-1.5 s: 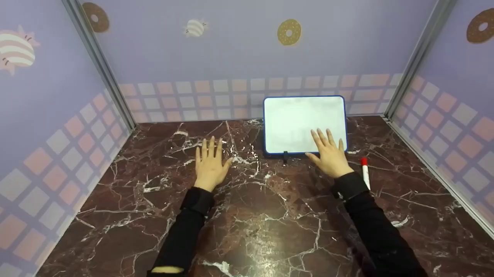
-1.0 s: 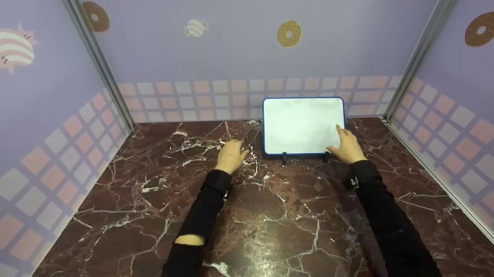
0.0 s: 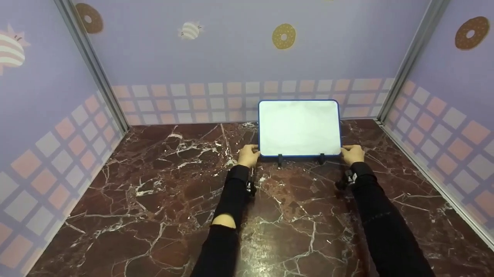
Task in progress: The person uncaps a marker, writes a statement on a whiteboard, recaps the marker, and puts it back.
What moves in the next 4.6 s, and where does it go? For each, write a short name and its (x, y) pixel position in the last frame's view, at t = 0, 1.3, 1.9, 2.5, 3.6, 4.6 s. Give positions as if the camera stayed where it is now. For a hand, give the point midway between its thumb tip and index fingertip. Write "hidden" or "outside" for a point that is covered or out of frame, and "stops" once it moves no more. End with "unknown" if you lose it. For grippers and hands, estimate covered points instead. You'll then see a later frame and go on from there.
blue-framed whiteboard with stand: (299, 129) (278, 141) (268, 151) (262, 160) stops
left hand: (257, 146) (233, 161) (218, 175) (211, 187) (205, 180) unknown
right hand: (339, 144) (319, 158) (312, 169) (309, 179) (321, 172) (356, 172)

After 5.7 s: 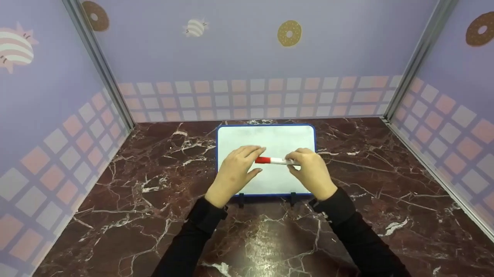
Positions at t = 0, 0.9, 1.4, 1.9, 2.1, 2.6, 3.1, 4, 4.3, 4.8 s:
white marker with red end: (284, 162) (276, 167) (274, 166) (277, 162) (277, 162) (278, 162) (276, 163) (275, 167) (274, 175) (276, 176)
red marker cap: (262, 160) (257, 168) (253, 167) (221, 151) (206, 156) hidden hidden hidden hidden (195, 185)
left hand: (261, 157) (257, 167) (254, 166) (221, 151) (204, 155) (194, 168) (194, 176) (207, 142) (240, 156) (266, 172)
right hand: (286, 159) (276, 164) (276, 162) (282, 159) (282, 159) (283, 161) (281, 162) (280, 164) (277, 169) (274, 170)

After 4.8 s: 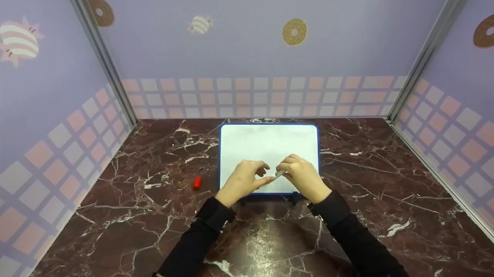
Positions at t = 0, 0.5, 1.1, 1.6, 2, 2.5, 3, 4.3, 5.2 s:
white marker with red end: (279, 175) (276, 177) (279, 162) (280, 162) (280, 163) (284, 157) (264, 159) (250, 156) (250, 160)
left hand: (269, 171) (269, 176) (268, 168) (268, 168) (268, 168) (230, 135) (217, 146) stops
right hand: (277, 169) (274, 171) (281, 149) (277, 155) (276, 158) (281, 150) (253, 150) (238, 151) (239, 154)

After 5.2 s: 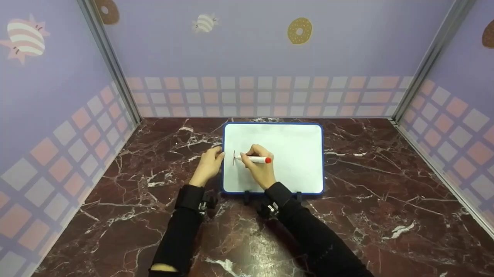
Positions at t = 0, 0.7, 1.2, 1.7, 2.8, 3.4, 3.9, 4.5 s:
white marker with red end: (254, 159) (258, 155) (257, 161) (263, 160) (263, 162) (271, 156) (269, 157) (277, 157)
right hand: (242, 153) (247, 148) (248, 157) (253, 154) (254, 157) (260, 150) (259, 151) (266, 151)

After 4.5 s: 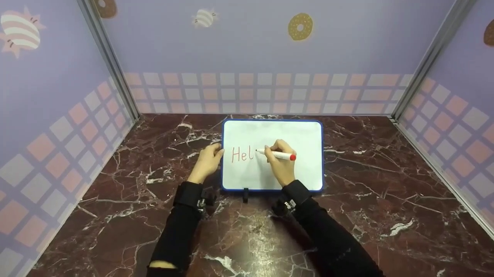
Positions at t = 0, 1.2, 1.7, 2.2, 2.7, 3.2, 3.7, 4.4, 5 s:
white marker with red end: (276, 155) (277, 159) (282, 156) (284, 157) (284, 154) (295, 155) (295, 157) (299, 156) (305, 153)
right hand: (266, 148) (267, 153) (273, 149) (275, 152) (274, 148) (286, 149) (287, 152) (290, 151) (295, 147)

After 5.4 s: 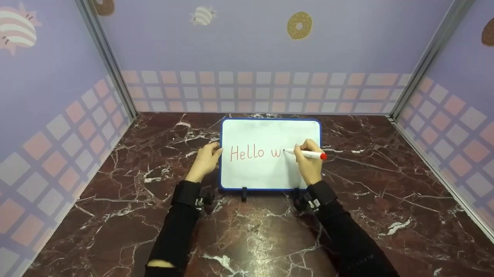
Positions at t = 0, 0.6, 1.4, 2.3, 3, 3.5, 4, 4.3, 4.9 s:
white marker with red end: (305, 153) (305, 156) (313, 153) (317, 153) (320, 149) (321, 156) (330, 155) stops
right hand: (296, 147) (297, 150) (304, 146) (309, 146) (311, 141) (313, 151) (322, 149) (319, 148) (321, 145)

